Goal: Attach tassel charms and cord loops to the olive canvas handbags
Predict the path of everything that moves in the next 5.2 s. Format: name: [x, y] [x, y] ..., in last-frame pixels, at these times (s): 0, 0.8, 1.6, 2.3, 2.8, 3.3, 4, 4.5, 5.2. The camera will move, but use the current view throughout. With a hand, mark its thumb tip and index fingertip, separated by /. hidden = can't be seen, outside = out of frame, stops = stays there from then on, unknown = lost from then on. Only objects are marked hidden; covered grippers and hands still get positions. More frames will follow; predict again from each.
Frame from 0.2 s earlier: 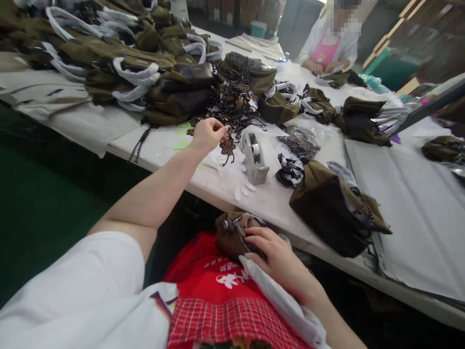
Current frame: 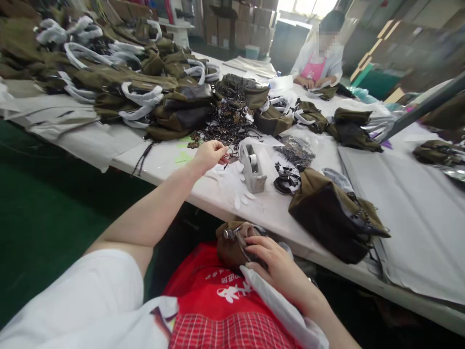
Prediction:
olive handbag with white-wrapped handles: [238, 244] [243, 244] [249, 249] [243, 250] [237, 250] [237, 250] [265, 268] [255, 260] [253, 262]
flower charm on black cord: [225, 158] [250, 208] [244, 232] [284, 209] [280, 210] stops
left hand: [231, 149]/[226, 153] [244, 208]/[239, 213] [250, 225]/[240, 225] [273, 205]/[276, 195] [229, 174]/[225, 177] [227, 155]/[227, 160] [267, 243]/[266, 236] [249, 238]/[246, 231] [257, 228]/[255, 232]
right hand: [250, 265]/[244, 255] [255, 270]/[247, 259] [264, 251]/[258, 246] [260, 258]/[254, 253] [252, 257]/[246, 256] [254, 257]/[248, 254] [277, 235]/[270, 232] [266, 236]/[259, 244] [261, 245]/[260, 256]

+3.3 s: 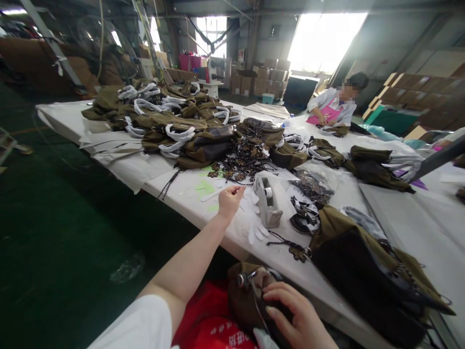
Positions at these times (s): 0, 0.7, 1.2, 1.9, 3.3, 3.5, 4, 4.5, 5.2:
olive handbag with white-wrapped handles: [251, 296] [285, 328] [271, 314] [269, 316] [267, 314] [261, 302] [271, 303] [305, 290] [267, 309]
coiled black strap: [303, 222] [303, 222] [303, 222] [303, 222] [303, 222] [303, 222] [306, 222] [315, 219] [266, 235]
left hand: [245, 187]/[244, 190] [286, 292]/[284, 283] [265, 282]/[260, 273] [274, 271]/[271, 276] [271, 272]/[274, 271] [273, 267]/[271, 258] [314, 236]/[313, 228] [316, 228]/[312, 228] [251, 240]/[263, 243]
right hand: [270, 309]/[263, 304] [297, 283]/[288, 279] [284, 283]/[276, 292] [278, 293]/[277, 309] [270, 280]/[272, 297] [272, 278]/[272, 273] [297, 279]/[286, 288] [309, 295]/[290, 291] [283, 292]/[273, 289]

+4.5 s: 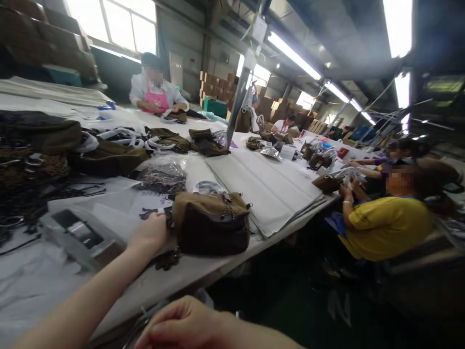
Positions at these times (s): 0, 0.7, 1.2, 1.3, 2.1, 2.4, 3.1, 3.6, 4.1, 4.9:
olive handbag with white-wrapped handles: [149, 330] outside outside outside outside outside outside outside outside outside
coiled black strap: [166, 219] [88, 308] [74, 322] [79, 316] [68, 324] [62, 327] [60, 332] outside outside outside
left hand: [167, 230]/[166, 231] outside/[89, 324] [111, 342]/outside [119, 344]/outside outside/[107, 344] outside/[101, 345] outside/[105, 341] [88, 347]/outside outside outside
right hand: [145, 340]/outside outside outside [117, 348]/[120, 348] outside outside outside outside/[122, 336] outside outside

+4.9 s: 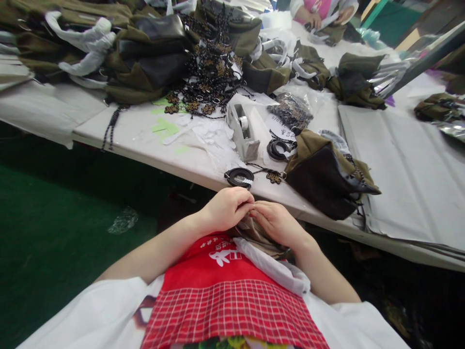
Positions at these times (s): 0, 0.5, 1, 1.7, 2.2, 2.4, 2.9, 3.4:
olive handbag with white-wrapped handles: [256, 233] [257, 234] [257, 231] [256, 226] [241, 221] [239, 220] [246, 225] [251, 219]
coiled black strap: [239, 177] [239, 177] [239, 177] [270, 189] [242, 227] [248, 232] hidden hidden
left hand: [253, 205]/[252, 210] [252, 205]/[251, 210] [249, 205]/[253, 206] [230, 227]/[230, 229] [233, 247]/[225, 244] [237, 247]/[233, 252] [242, 251]/[234, 256] [236, 205]/[218, 210]
right hand: [251, 213]/[244, 217] [249, 211]/[244, 220] [251, 208]/[246, 213] [260, 194]/[263, 194] [246, 231]/[240, 226] [248, 234]/[245, 235] [253, 243]/[248, 241] [270, 192]/[268, 194]

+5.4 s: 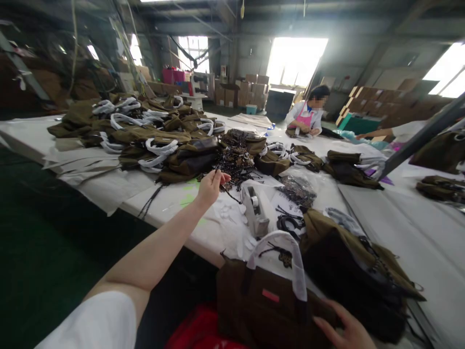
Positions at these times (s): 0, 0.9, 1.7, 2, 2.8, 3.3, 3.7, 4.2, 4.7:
olive handbag with white-wrapped handles: [270, 305] [260, 322] [267, 316] stops
braided cord with metal ring: [222, 181] [232, 293] [261, 324] [253, 320] [252, 310] [256, 312] [265, 312] [262, 324] [278, 334]
left hand: [220, 170]/[225, 180] [216, 251]/[214, 273] [265, 326]/[260, 328] [260, 311]/[254, 314] [255, 294]/[253, 299] [260, 297]/[261, 298] [270, 322]/[280, 311] [269, 309]/[269, 310] [281, 313]/[283, 319]
right hand: [317, 318]/[314, 305] [268, 344]/[260, 306] outside/[261, 298] outside/[262, 298] [269, 323]/[265, 316] [267, 309]/[265, 308] [268, 308]/[266, 309] [272, 314]/[273, 315] [293, 325]/[288, 333]

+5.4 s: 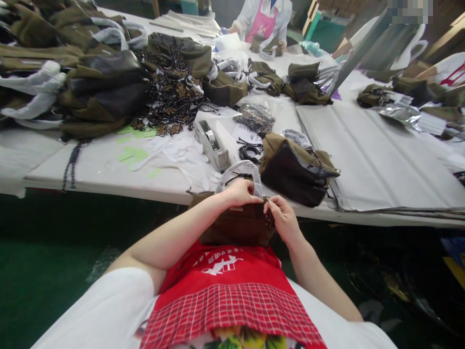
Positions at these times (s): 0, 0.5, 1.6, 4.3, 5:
olive handbag with white-wrapped handles: [236, 223] [234, 220] [223, 221] [341, 126] [354, 99]
braided cord with metal ring: [269, 213] [261, 195] [246, 218] hidden hidden
olive handbag with dark base: [296, 170] [296, 170] [296, 170] [313, 173] [329, 169]
left hand: [262, 199]/[254, 196] [258, 194]/[256, 197] [247, 193]/[241, 194] [209, 180]/[197, 168] [207, 181]/[194, 165]
right hand: [270, 203]/[269, 210] [259, 200]/[259, 206] [252, 226]/[249, 206] [372, 159]/[367, 159] outside/[437, 96]

